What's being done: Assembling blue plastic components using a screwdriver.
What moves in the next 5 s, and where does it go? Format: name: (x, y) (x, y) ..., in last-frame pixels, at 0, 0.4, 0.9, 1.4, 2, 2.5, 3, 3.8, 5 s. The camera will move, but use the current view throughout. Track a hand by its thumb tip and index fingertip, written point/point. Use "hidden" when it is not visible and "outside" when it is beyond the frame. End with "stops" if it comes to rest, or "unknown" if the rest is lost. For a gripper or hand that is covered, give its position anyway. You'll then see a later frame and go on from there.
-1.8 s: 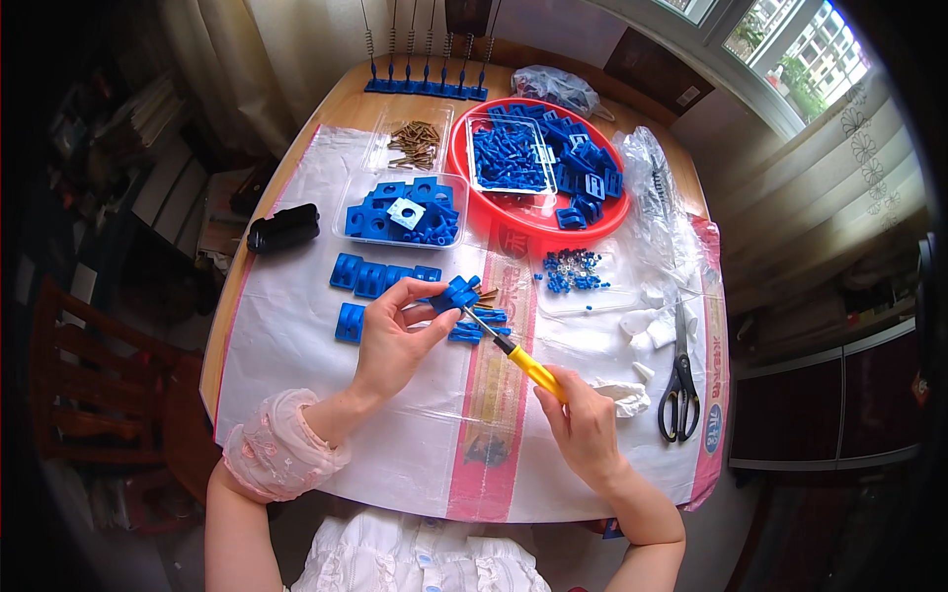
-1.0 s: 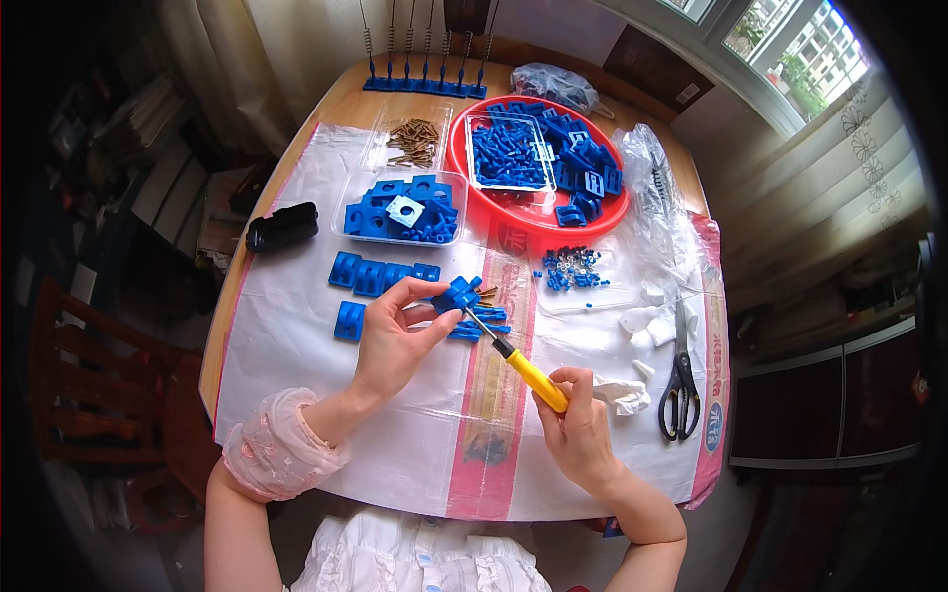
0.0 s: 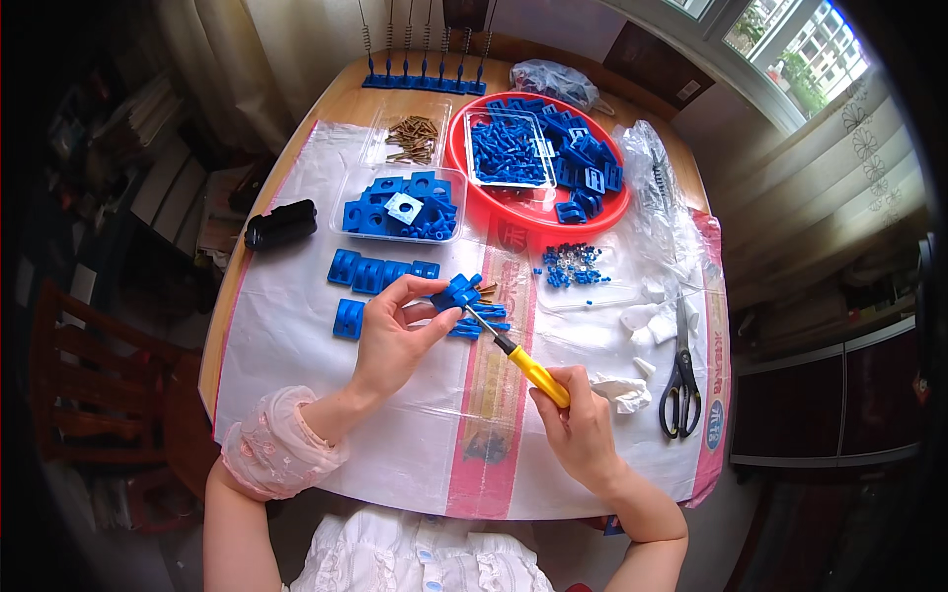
yellow-handled screwdriver: (521, 358) (516, 365) (518, 362) (516, 378) (514, 385) (521, 374) (545, 364) (549, 399) (549, 360)
blue plastic base with attached stem: (458, 293) (458, 294) (459, 294) (466, 301) (466, 305) (469, 304) (477, 337) (515, 395) (474, 325)
left hand: (457, 313)/(446, 287) (459, 314)/(448, 288) (458, 314)/(447, 289) (461, 323)/(454, 291) (463, 328)/(458, 296) (458, 315)/(455, 300) (466, 322)/(481, 299) (507, 409)/(529, 371) (462, 315)/(476, 293)
right hand: (533, 396)/(548, 375) (536, 391)/(535, 380) (530, 400)/(546, 383) (521, 408)/(537, 404) (522, 413)/(523, 419) (529, 402)/(536, 405) (557, 378)/(567, 366) (523, 399)/(525, 380) (562, 377)/(570, 358)

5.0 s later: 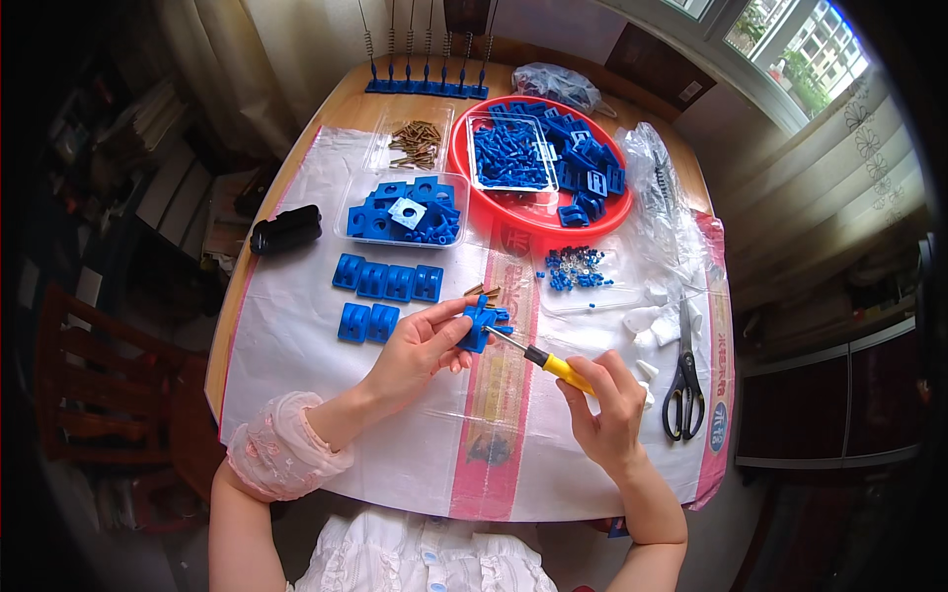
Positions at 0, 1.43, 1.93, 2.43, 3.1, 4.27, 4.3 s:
yellow-handled screwdriver: (551, 363) (540, 375) (541, 387) (541, 392) (543, 391) (583, 355) (579, 364)
blue plastic base with attached stem: (477, 329) (470, 328) (477, 332) (476, 334) hidden (502, 358) (503, 361)
left hand: (465, 319)/(479, 297) (460, 319)/(467, 309) (469, 329)/(474, 313) (471, 333)/(475, 319) unknown
right hand: (564, 379)/(573, 361) (551, 393)/(560, 373) (547, 406)/(554, 383) (548, 409)/(553, 389) (544, 409)/(555, 391) (563, 367)/(578, 358) (560, 369)/(576, 360)

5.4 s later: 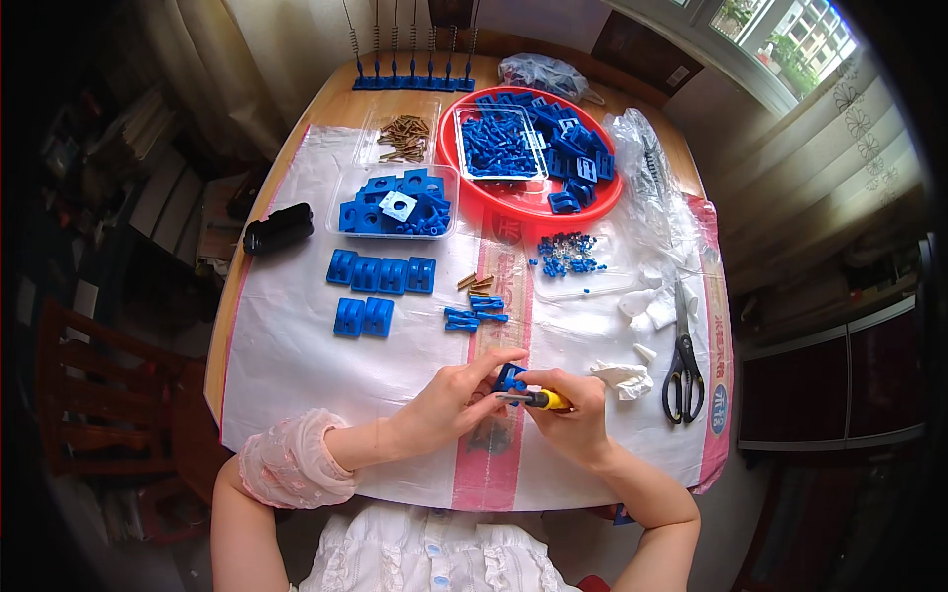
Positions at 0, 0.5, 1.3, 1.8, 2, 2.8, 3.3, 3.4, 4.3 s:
yellow-handled screwdriver: (547, 400) (541, 407) (563, 390) (556, 392) (556, 388) (556, 362) (565, 360) (559, 361) (554, 372)
blue plastic base with attached stem: (511, 382) (508, 389) (292, 305) (315, 304) stops
blue plastic square base: (376, 317) (376, 317) (376, 317) (376, 317) (376, 317) (376, 317) (377, 316) (377, 317) (470, 373)
left hand: (508, 399)/(524, 357) (509, 403)/(527, 379) (296, 304)/(306, 292) (298, 301)/(298, 280) (358, 322)/(360, 310) (505, 382)/(503, 369) (365, 337)/(366, 308) (365, 340)/(368, 308) (469, 397)/(476, 353)
right hand: (524, 397)/(522, 377) (528, 400)/(519, 377) (535, 389)/(535, 351) (538, 392)/(532, 354) (537, 390)/(530, 354) (528, 376)/(521, 367) (533, 378)/(530, 367) (529, 379)/(527, 369) (524, 385)/(527, 372)

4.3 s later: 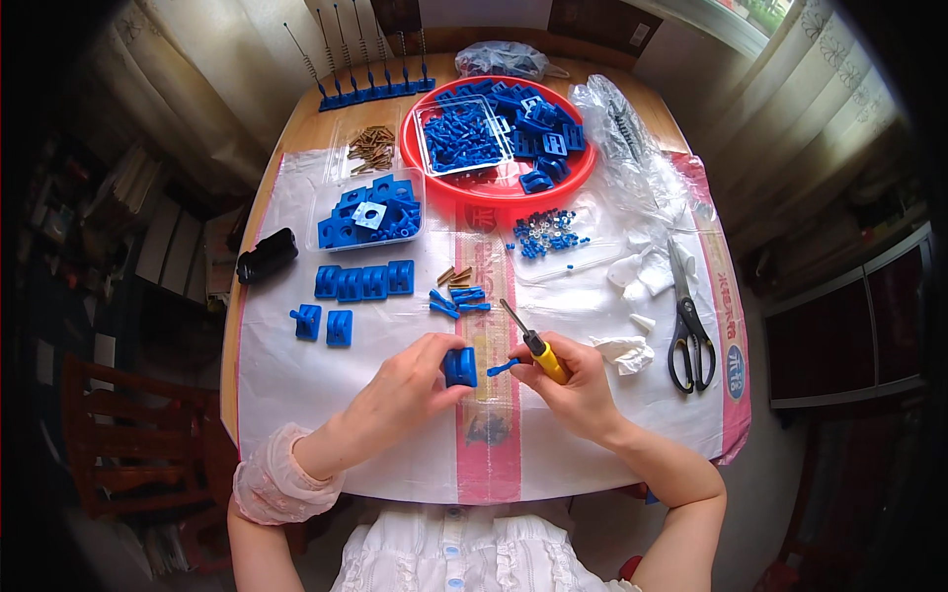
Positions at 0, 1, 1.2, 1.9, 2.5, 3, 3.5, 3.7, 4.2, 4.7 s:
yellow-handled screwdriver: (544, 355) (522, 379) (525, 375) (538, 347) (536, 356) hidden hidden hidden hidden hidden
blue plastic square base: (459, 367) (488, 382) (489, 382) (478, 353) (478, 358) (487, 387) stops
slim blue plastic stem: (502, 367) (498, 360) (497, 358) (463, 329) (464, 332) (486, 361) hidden hidden hidden hidden
left hand: (463, 391)/(462, 346) (495, 386)/(503, 370) (497, 383)/(505, 368) (460, 336)/(483, 330) (461, 341)/(487, 338) (479, 365)/(504, 368) (477, 366)/(502, 374) (477, 364)/(501, 375) (476, 365)/(502, 372) (472, 372)/(502, 369)
right hand: (514, 373)/(516, 358) (510, 382)/(513, 365) (510, 384)/(512, 364) (538, 355)/(545, 340) (537, 363)/(541, 347) (501, 353)/(495, 337) (475, 357)/(481, 353) stops

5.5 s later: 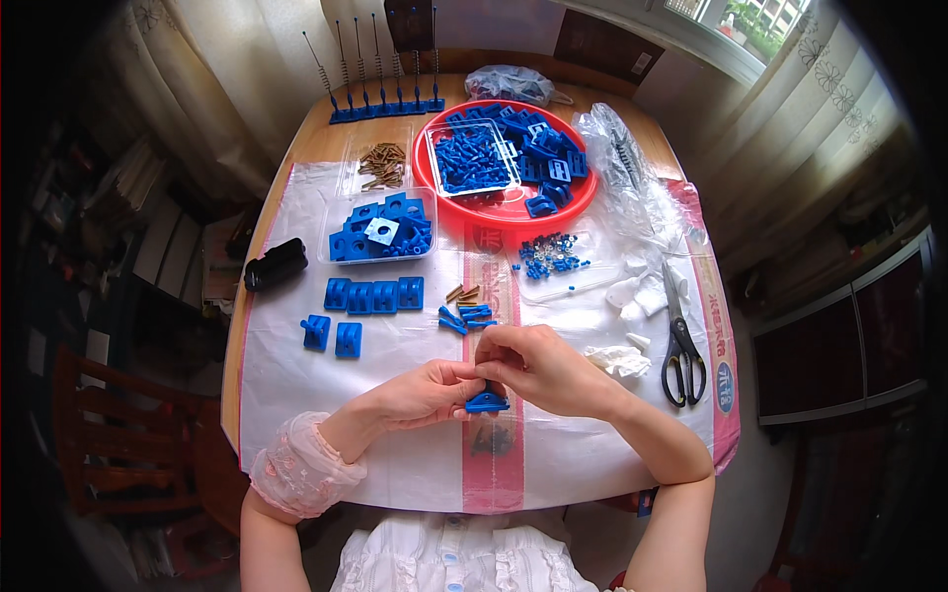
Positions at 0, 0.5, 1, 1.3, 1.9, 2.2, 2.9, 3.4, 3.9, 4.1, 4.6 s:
blue plastic square base: (486, 401) (486, 401) (486, 400) (485, 401) (485, 384) (479, 377) (482, 370) (484, 374) (489, 378) (492, 379) (519, 392)
slim blue plastic stem: hidden hidden hidden (487, 374) (480, 357) (473, 350) (475, 345) (487, 354) hidden hidden hidden
left hand: (480, 382)/(505, 380) (480, 379)/(504, 382) (479, 378)/(502, 381) (482, 376)/(503, 382) (478, 365)/(499, 372) (470, 357)/(492, 362) (474, 354)/(492, 353) (482, 368)/(495, 361) (488, 383)/(490, 337) (489, 385)/(487, 340) (485, 361)/(487, 350)
right hand: (484, 367)/(489, 366) (482, 366)/(489, 365) (481, 368)/(488, 366) (482, 355)/(484, 351) (495, 288)/(492, 282) (490, 287)/(489, 284) (509, 382)/(515, 376) (501, 383)/(508, 373) (501, 396)/(496, 360) (504, 397)/(501, 364) (530, 407)/(534, 373)

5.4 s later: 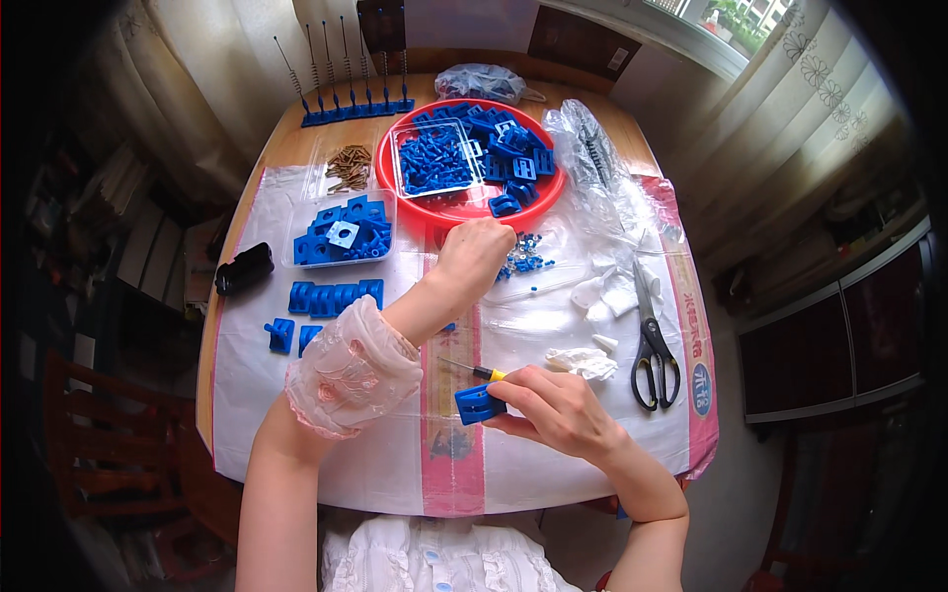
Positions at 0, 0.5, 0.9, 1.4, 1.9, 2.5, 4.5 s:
blue plastic square base: (478, 404) (483, 391) (467, 405) (469, 395) (468, 394) (435, 343) (423, 317)
left hand: (497, 252)/(494, 252) (479, 339)/(481, 338) (456, 395)/(466, 390) (457, 408)/(465, 383) (462, 411)/(466, 387) (424, 348)/(429, 338) (425, 342)/(412, 320)
right hand: (494, 418)/(496, 388) (495, 407)/(502, 379) (476, 418)/(479, 392) (479, 410)/(483, 383) (477, 412)/(479, 383) (503, 383)/(515, 371) (491, 387)/(502, 374)

